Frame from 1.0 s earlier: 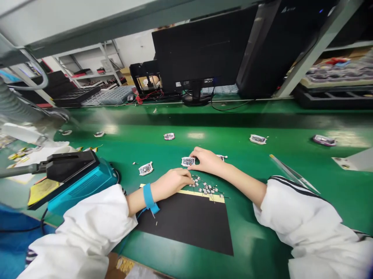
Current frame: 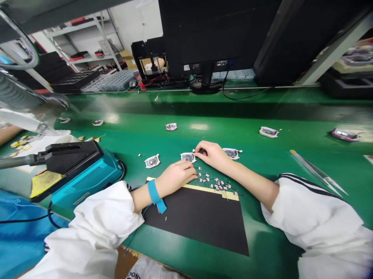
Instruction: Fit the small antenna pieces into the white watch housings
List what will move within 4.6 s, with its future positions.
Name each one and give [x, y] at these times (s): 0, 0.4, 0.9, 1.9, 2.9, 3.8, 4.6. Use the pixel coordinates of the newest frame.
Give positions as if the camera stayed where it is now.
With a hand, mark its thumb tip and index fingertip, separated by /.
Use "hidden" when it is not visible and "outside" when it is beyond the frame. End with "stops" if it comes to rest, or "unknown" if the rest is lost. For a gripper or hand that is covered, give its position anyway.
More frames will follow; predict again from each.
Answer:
left hand: [198, 177]/[194, 176] [186, 170]/[192, 167] [181, 160]/[184, 160] [183, 160]/[186, 160] [185, 162]/[186, 161] [185, 163]/[187, 162] [184, 161]/[184, 164]
right hand: [195, 153]/[195, 152] [192, 161]/[190, 153] [185, 165]/[183, 155] [187, 164]/[187, 157] [187, 165]/[187, 157] [187, 166]/[187, 157] [198, 157]/[197, 155]

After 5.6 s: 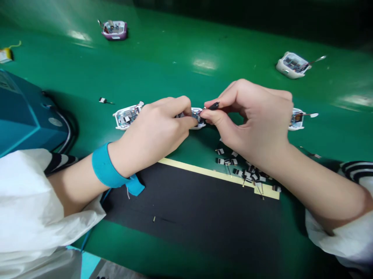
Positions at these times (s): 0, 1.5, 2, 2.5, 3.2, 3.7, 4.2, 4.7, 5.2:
white watch housing: [195, 118] [215, 121] [213, 121] [218, 115] [209, 119] [209, 118] [209, 118] [204, 94] [175, 38]
white watch housing: [294, 65] [294, 65] [294, 65] [294, 65] [294, 65] [294, 65] [294, 65] [234, 44] [250, 84]
left hand: [189, 121]/[188, 129] [211, 132]/[225, 86] [216, 138]/[223, 91] [215, 134]/[220, 89] [214, 134]/[213, 94] [214, 134]/[210, 91] [213, 132]/[212, 92] [208, 101]/[206, 63] [218, 98]/[237, 107]
right hand: [207, 111]/[218, 121] [219, 113]/[217, 112] [211, 115]/[210, 115] [219, 103]/[214, 109] [217, 116]/[217, 122] [211, 111]/[213, 114] [208, 109]/[210, 113] [228, 55]/[235, 40] [234, 100]/[238, 84]

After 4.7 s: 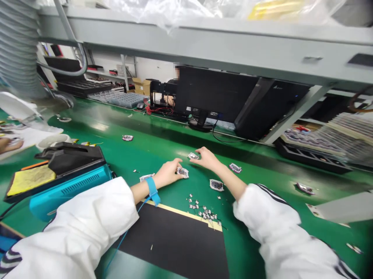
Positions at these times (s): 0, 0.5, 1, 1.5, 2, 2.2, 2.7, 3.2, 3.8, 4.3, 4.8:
white watch housing: [183, 172] [173, 153] stops
white watch housing: [193, 157] [200, 171] [194, 185] [191, 183] [193, 183] [194, 184] [195, 185] [195, 186] [194, 184] [190, 183] [190, 183]
small black pressing tool: hidden hidden hidden [196, 182] [196, 182] [196, 182] [197, 182] [198, 183] [197, 183] [204, 183] [198, 181]
left hand: [185, 175]/[183, 161] [187, 174]/[195, 178] [188, 196]/[189, 196] [187, 186]/[190, 185] [189, 188]/[190, 189] [188, 187]/[190, 189] [191, 187]/[189, 187] [190, 186]/[188, 188] [192, 187]/[188, 187] [188, 189]/[189, 189] [189, 189]/[187, 189]
right hand: [192, 159]/[194, 154] [195, 176]/[197, 169] [195, 180]/[192, 181] [190, 191]/[188, 181] [189, 192]/[189, 183] [189, 192]/[189, 184] [189, 192]/[189, 183] [191, 192]/[189, 182] [191, 190]/[189, 182] [203, 188]/[198, 182] [194, 184]/[198, 185]

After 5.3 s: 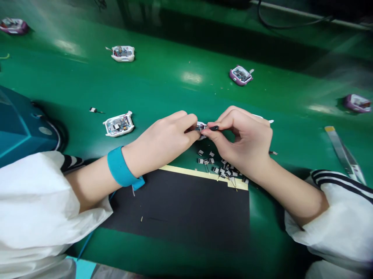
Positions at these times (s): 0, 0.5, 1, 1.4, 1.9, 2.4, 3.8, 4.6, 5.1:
white watch housing: [199, 129] [202, 130] [190, 127] [189, 128] [190, 130] [190, 129] [188, 130] [187, 129] [175, 99]
purple watch housing: [241, 75] [241, 75] [241, 75] [241, 75] [241, 75] [241, 75] [241, 75] [241, 75] [189, 54]
small black pressing tool: [213, 128] [221, 121] [221, 123] hidden hidden hidden hidden hidden hidden
left hand: [198, 134]/[190, 137] [196, 139]/[198, 136] [173, 121]/[184, 100] [189, 140]/[199, 106] [194, 142]/[197, 100] [193, 141]/[196, 104] [193, 144]/[192, 111] [193, 142]/[191, 116] [180, 110]/[175, 77]
right hand: [206, 129]/[218, 139] [206, 125]/[225, 128] [205, 125]/[204, 127] [197, 130]/[194, 131] [194, 123]/[194, 126] [195, 122]/[188, 125] [191, 126]/[195, 131] [186, 126]/[183, 129] [185, 62]/[191, 61]

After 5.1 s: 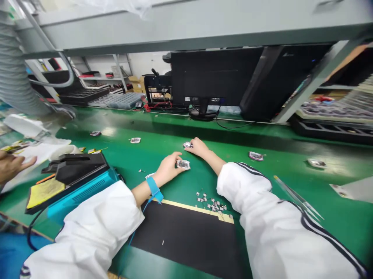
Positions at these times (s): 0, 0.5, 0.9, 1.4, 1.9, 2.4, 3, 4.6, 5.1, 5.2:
white watch housing: [183, 164] [176, 146] stops
purple watch housing: [188, 145] [202, 175] [203, 179] [201, 177] [197, 172] [201, 174] [203, 180] [202, 177] [193, 175] [194, 176]
left hand: [186, 169]/[183, 155] [180, 143]/[177, 141] [202, 197]/[202, 197] [196, 193]/[196, 195] [195, 191]/[194, 190] [195, 183]/[198, 181] [194, 181]/[197, 182] [197, 181]/[195, 181] [193, 186]/[191, 184] [193, 186]/[193, 183]
right hand: [187, 147]/[190, 145] [200, 179]/[198, 170] [200, 172]/[195, 172] [200, 184]/[196, 173] [199, 184]/[194, 172] [198, 185]/[194, 173] [197, 185]/[194, 175] [197, 185]/[193, 175] [197, 187]/[191, 175] [198, 191]/[190, 176]

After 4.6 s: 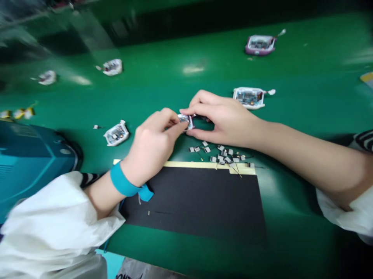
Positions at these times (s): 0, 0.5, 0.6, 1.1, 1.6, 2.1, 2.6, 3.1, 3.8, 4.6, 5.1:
left hand: [188, 127]/[186, 127] [182, 137]/[181, 133] [182, 136]/[183, 131] [177, 131]/[185, 122] [181, 133]/[184, 123] [179, 130]/[187, 125] [183, 132]/[188, 128] [183, 137]/[189, 130] [180, 131]/[187, 126] [184, 131]/[188, 127] [184, 131]/[188, 127]
right hand: [190, 133]/[182, 116] [191, 136]/[176, 119] [193, 142]/[172, 121] [197, 135]/[185, 121] [191, 127]/[192, 130] [189, 132]/[192, 133] unknown

